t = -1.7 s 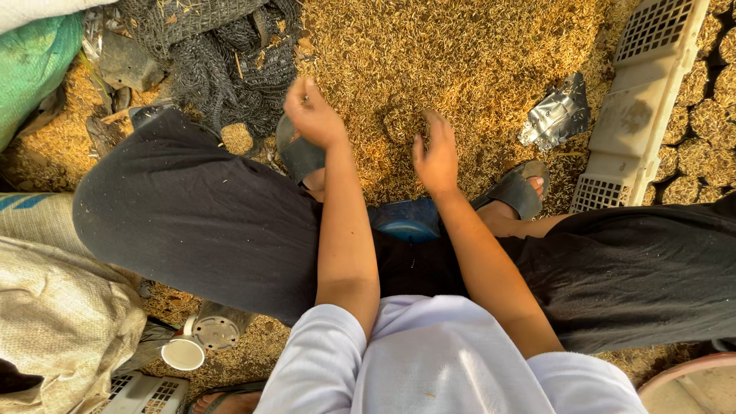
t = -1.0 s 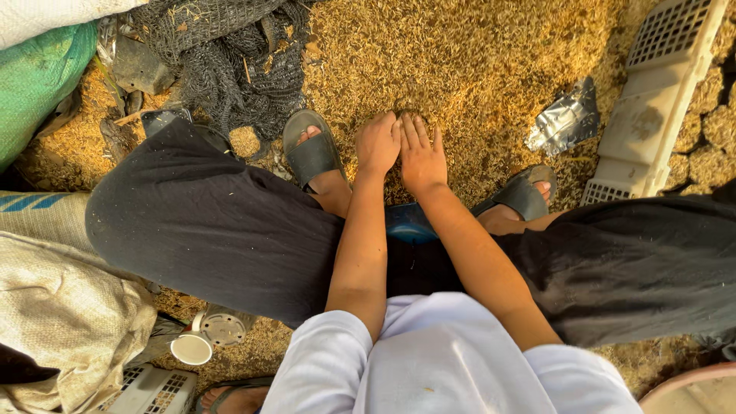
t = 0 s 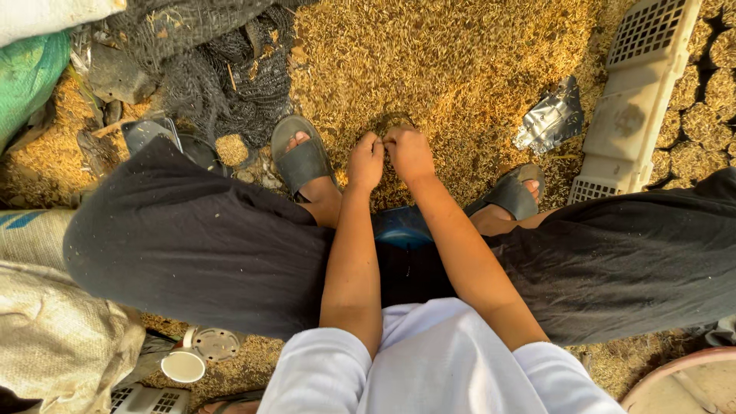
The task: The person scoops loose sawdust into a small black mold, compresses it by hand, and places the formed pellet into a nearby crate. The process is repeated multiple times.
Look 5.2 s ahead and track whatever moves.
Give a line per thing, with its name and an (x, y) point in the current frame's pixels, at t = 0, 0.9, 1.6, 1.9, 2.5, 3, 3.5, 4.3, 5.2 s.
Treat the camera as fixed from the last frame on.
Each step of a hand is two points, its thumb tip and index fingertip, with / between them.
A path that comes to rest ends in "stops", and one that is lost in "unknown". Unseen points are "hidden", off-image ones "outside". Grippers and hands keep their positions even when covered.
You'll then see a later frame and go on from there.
black polybag filled with husks: (393, 127) (405, 139) (398, 135) (397, 127) (384, 131) (386, 132) (391, 130) (387, 128) (385, 132)
left hand: (382, 133)/(379, 142) (409, 126)/(413, 108) (404, 114)/(409, 117) (388, 112)/(384, 106) (384, 140)/(391, 156) (372, 109)/(365, 119) (395, 117)/(378, 105) (386, 129)/(382, 116) (390, 125)/(384, 122)
right hand: (383, 134)/(381, 133) (400, 148)/(404, 145) (373, 172)/(395, 128) (399, 138)/(388, 122) (392, 146)/(390, 141) (412, 102)/(427, 72) (420, 135)/(418, 123) (405, 120)/(409, 110) (419, 143)/(418, 135)

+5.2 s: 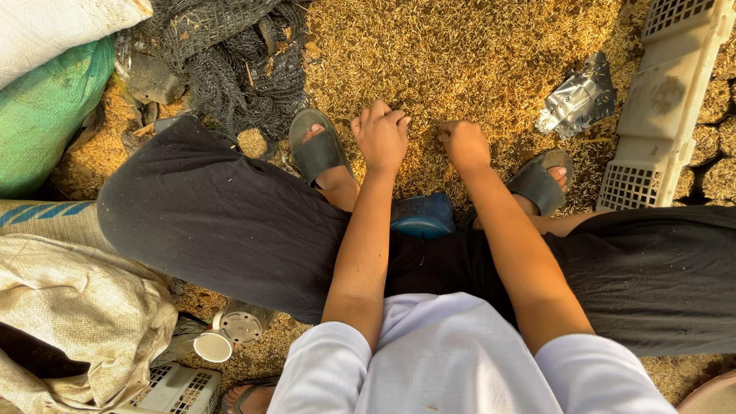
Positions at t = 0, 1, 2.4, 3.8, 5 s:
black polybag filled with husks: (405, 124) (406, 121) (411, 119) (427, 124) outside
left hand: (409, 117)/(403, 115) (405, 120)/(405, 111) (398, 104)/(388, 92) (409, 101)/(398, 94) (357, 74)/(364, 57)
right hand: (440, 135)/(439, 126) (412, 115)/(412, 102) (407, 156)/(442, 105) (434, 113)/(445, 90) outside

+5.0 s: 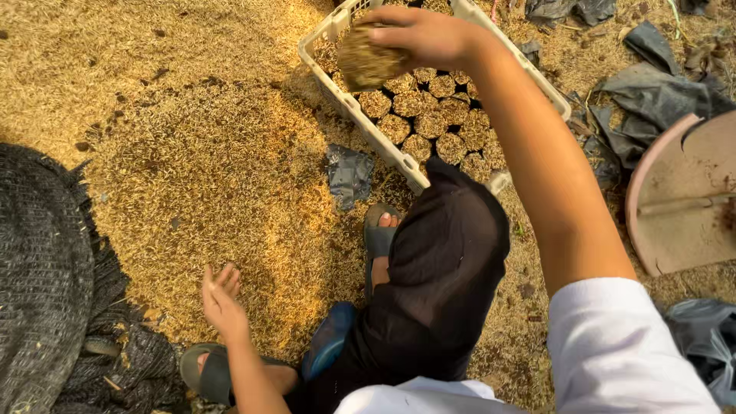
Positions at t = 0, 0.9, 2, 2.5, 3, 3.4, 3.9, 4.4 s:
black polybag filled with husks: (370, 58) (430, 115) (394, 75) stops
small empty black polybag: hidden hidden (355, 181) (297, 171) (270, 224) (272, 234) stops
left hand: (210, 282)/(209, 264) (215, 356)/(217, 352) (261, 306)/(257, 299) (297, 223)/(297, 212) (271, 222)/(260, 227) (267, 231)/(269, 228) (263, 243)/(253, 240) (272, 245)/(262, 242)
right hand: (375, 37)/(363, 27) (422, 123)/(418, 115) (355, 165)/(355, 156) (313, 140)/(312, 131) (281, 224)/(294, 225) (269, 244)/(280, 239) (276, 229)/(276, 228) (280, 235)/(277, 233)

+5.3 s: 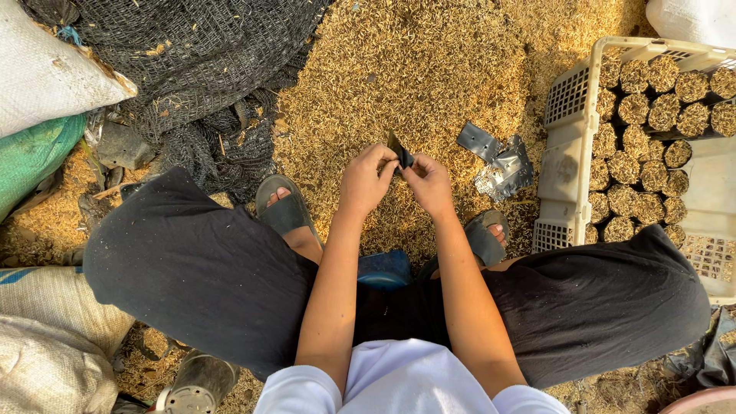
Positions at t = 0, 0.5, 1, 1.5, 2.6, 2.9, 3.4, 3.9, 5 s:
small empty black polybag: (398, 152) (395, 150) (401, 164) (399, 161) (397, 170) (393, 168) (395, 173) (399, 187) (387, 174)
left hand: (393, 162)/(390, 159) (387, 161)/(387, 161) (389, 167)/(385, 155) (382, 167)/(379, 148) (384, 173)/(379, 156) (383, 170)/(370, 149) (383, 173)/(384, 154) (380, 187)/(381, 185) (379, 179)/(359, 160)
right hand: (398, 164)/(399, 164) (399, 161)/(403, 160) (407, 172)/(407, 158) (412, 167)/(420, 148) (414, 177)/(414, 168) (408, 178)/(412, 173) (401, 172)/(399, 159) (406, 186)/(402, 163) (402, 185)/(416, 157)

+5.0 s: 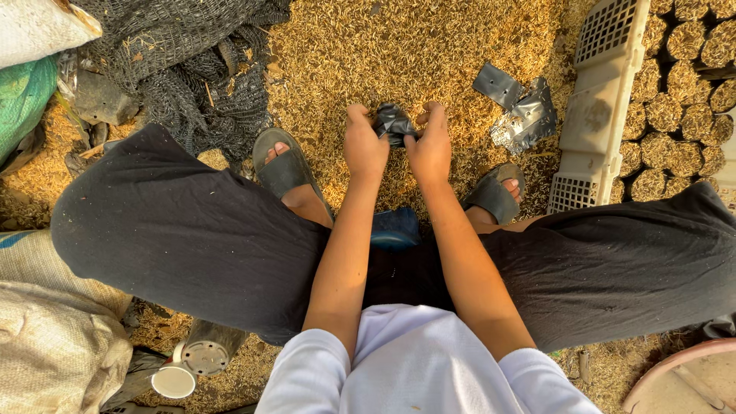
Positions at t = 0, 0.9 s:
small empty black polybag: (394, 124) (404, 139)
left hand: (385, 131)/(363, 109) (405, 143)/(398, 126)
right hand: (411, 137)/(427, 104) (411, 133)/(406, 124)

